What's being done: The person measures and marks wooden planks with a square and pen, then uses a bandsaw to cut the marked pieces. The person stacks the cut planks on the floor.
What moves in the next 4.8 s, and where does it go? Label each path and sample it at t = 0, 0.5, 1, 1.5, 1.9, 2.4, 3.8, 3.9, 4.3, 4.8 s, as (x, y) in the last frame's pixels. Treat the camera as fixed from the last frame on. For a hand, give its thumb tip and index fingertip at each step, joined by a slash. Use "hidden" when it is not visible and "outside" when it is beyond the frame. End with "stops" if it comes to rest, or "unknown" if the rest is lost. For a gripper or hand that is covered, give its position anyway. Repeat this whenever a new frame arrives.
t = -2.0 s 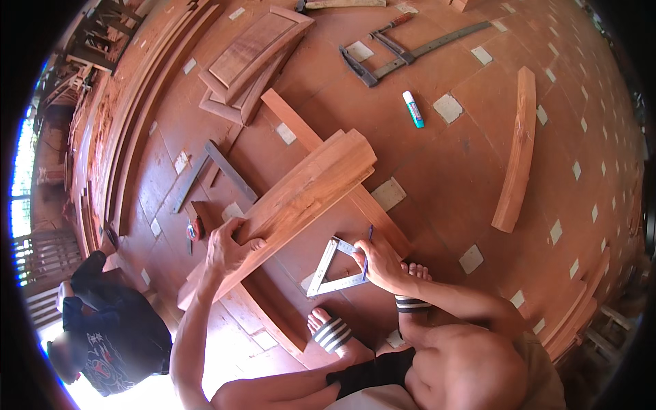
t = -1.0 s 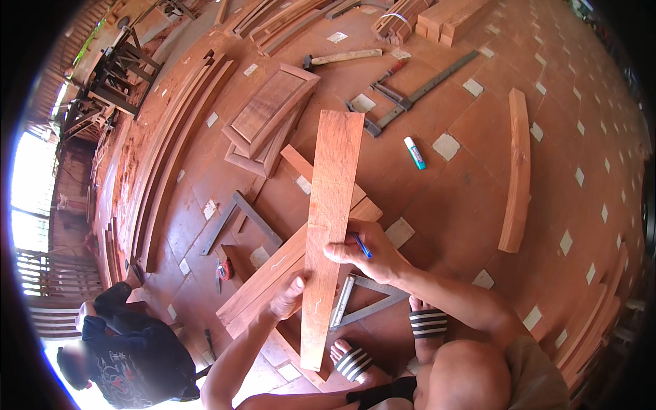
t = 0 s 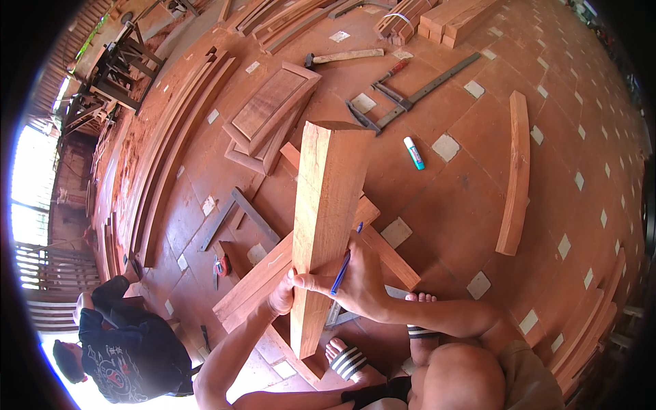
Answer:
reddish wooden plank: (323, 234) (329, 240) (322, 236) (296, 228) (366, 192) (499, 161) (502, 171) stops
reddish wooden plank: (269, 292) (269, 292) (269, 292) (269, 292) (269, 292) (269, 292) (297, 265) (293, 262) (302, 272) (356, 270)
metal triangle square: (343, 313) (343, 313) (343, 313) (343, 313) (343, 313) (343, 313) (310, 312) (305, 312) (299, 298) (239, 289)
blue pen: (345, 262) (348, 265) (357, 252) (346, 303) (398, 263) (492, 182) (381, 285) (379, 285) (391, 293) (388, 265)
left hand: (290, 278)/(319, 255) (292, 280)/(331, 259) (304, 248)/(318, 246) (262, 205)/(308, 216) (301, 202)/(307, 197) (276, 230)/(276, 225) (283, 284)/(280, 256) (277, 279)/(276, 250) (284, 303)/(289, 269) (310, 281)/(308, 262)
right hand: (298, 278)/(321, 246) (299, 283)/(330, 251) (325, 245)/(329, 234) (317, 317)/(329, 279) (376, 258)/(390, 242) (485, 181)/(500, 185) (377, 289)/(377, 281) (375, 290)/(375, 282) (381, 296)/(381, 285) (368, 267)/(375, 255)

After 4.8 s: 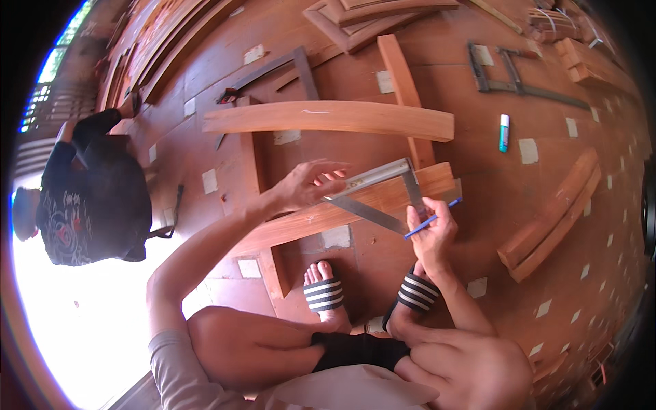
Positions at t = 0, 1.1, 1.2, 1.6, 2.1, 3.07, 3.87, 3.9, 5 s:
reddish wooden plank: (330, 215) (330, 215) (330, 215) (330, 215) (330, 215) (330, 215) (372, 222) (366, 226) (367, 211)
metal triangle square: (384, 195) (455, 173) (454, 173) (451, 173) (451, 172) (462, 179) (408, 233) (413, 230) (465, 192)
blue pen: (430, 219) (470, 220) (466, 221) (463, 217) (461, 217) (474, 232) (461, 203) (461, 204) (455, 204)
left hand: (341, 189)/(346, 166) (398, 201)/(402, 182) (398, 201)/(402, 182) (397, 202)/(403, 181) (398, 202)/(405, 180) (397, 196)/(402, 177) (369, 214)/(357, 209) (373, 212)/(361, 207) (414, 190)/(407, 186)
right hand: (409, 209)/(423, 201) (460, 204)/(456, 199) (452, 207)/(452, 199) (449, 205)/(450, 197) (448, 204)/(449, 196) (465, 216)/(463, 211) (441, 214)/(443, 185) (440, 214)/(443, 187) (434, 202)/(435, 185)

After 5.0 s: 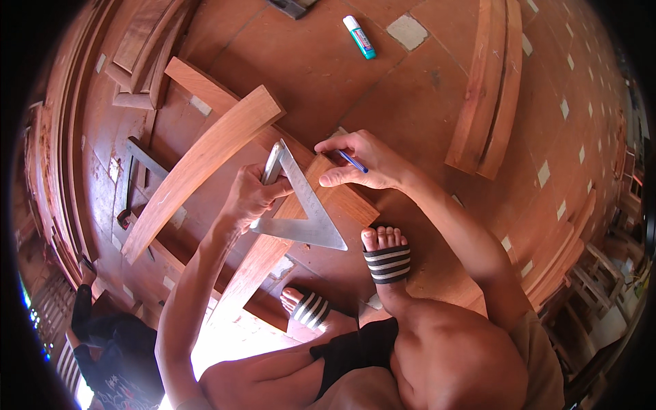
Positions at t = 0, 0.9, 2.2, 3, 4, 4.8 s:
reddish wooden plank: (275, 234) (254, 232) (285, 213) (285, 213) (285, 213) (262, 233)
metal triangle square: (292, 205) (272, 223) (308, 209) (309, 208) (312, 206) (360, 140)
blue pen: (352, 161) (340, 157) (357, 186) (354, 184) (376, 204) (437, 154)
left hand: (297, 183)/(289, 184) (243, 200)/(239, 180) (286, 204)/(280, 179) (288, 204)/(281, 180) (285, 194)/(279, 169) (270, 241)/(262, 219)
right hand: (320, 185)/(321, 155) (309, 178)/(314, 154) (336, 183)/(331, 171) (334, 182)/(328, 170) (355, 201)/(351, 193) (414, 131)/(409, 147)

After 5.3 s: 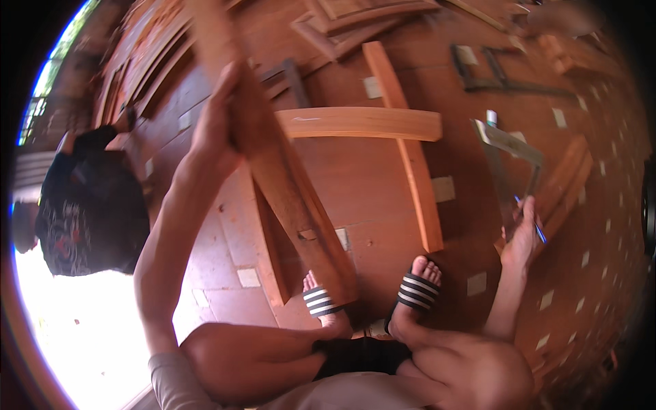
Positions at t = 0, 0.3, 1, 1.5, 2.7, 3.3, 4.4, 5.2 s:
reddish wooden plank: (261, 143) (319, 179) (339, 173) (339, 173) (339, 173) (339, 173) (339, 173) (357, 181)
metal triangle square: (510, 169) (511, 167) (393, 172) (376, 177) (388, 176) (385, 180) (384, 181) (382, 128)
blue pen: (532, 220) (535, 222) (432, 205) (413, 213) (424, 227) (444, 166) (453, 191) (455, 150)
left hand: (231, 69)/(252, 76) (247, 151)/(269, 163) (343, 159)/(337, 141) (357, 162)/(354, 148) (379, 160)/(378, 149) (376, 161)/(373, 150) (374, 161)/(373, 149) (360, 169)/(368, 145)
right hand: (532, 197)/(519, 204) (536, 196)/(522, 201) (423, 184)/(417, 193) (405, 196)/(403, 198) (417, 208)/(415, 208) (433, 158)/(433, 157) (445, 184)/(443, 186) (441, 178)/(445, 152)

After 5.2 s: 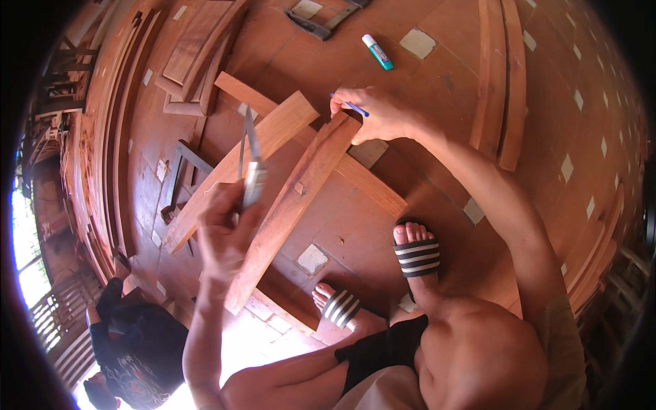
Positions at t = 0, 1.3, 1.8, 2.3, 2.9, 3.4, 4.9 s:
reddish wooden plank: (290, 200) (292, 190) (292, 190) (292, 190) (292, 190) (292, 190) (293, 218)
metal triangle square: (249, 159) (294, 160) (293, 160) (293, 157) (294, 158) (255, 153) (215, 168)
blue pen: (351, 105) (400, 125) (392, 121) (338, 140) (337, 137) (398, 138) (383, 116)
left hand: (256, 207)/(250, 182) (326, 199)/(321, 177) (325, 200)/(322, 178) (325, 200)/(322, 176) (330, 200)/(326, 177) (285, 185)/(289, 164) (292, 259)/(261, 225)
right hand: (357, 141)/(342, 114) (377, 141)/(377, 116) (375, 114)/(362, 113) (321, 142)/(322, 139) (323, 140)/(321, 136) (379, 138)/(378, 137) (374, 138)/(363, 116)

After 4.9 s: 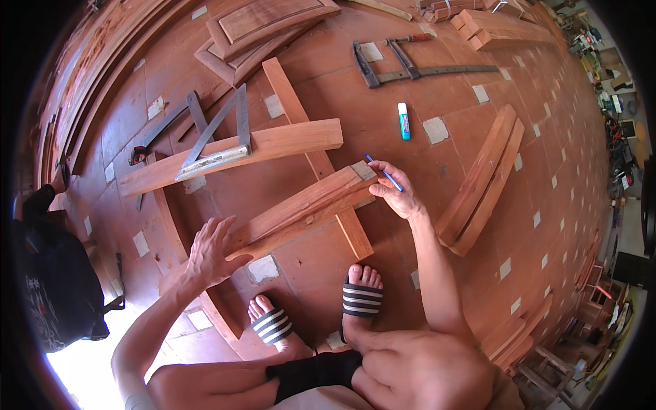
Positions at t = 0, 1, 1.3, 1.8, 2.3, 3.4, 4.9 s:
reddish wooden plank: (282, 223) (259, 212) (254, 210) (241, 213) (259, 206) (455, 177) (455, 177)
metal triangle square: (223, 140) (223, 140) (223, 140) (223, 140) (223, 140) (223, 140) (333, 195)
blue pen: (385, 174) (383, 151) (391, 158) (392, 146) (394, 154) (407, 190) (373, 220)
left hand: (247, 261)/(232, 216) (232, 224)/(224, 221) (200, 200)/(198, 206) (146, 213)/(150, 224) (151, 231)/(163, 240) (250, 186)/(249, 160) (229, 169)/(214, 151)
right hand: (371, 188)/(368, 166) (363, 136)/(362, 157) (370, 140)/(364, 156) (367, 136)/(375, 157) (368, 145)/(368, 162) (413, 208)/(403, 197) (361, 211)/(351, 211)

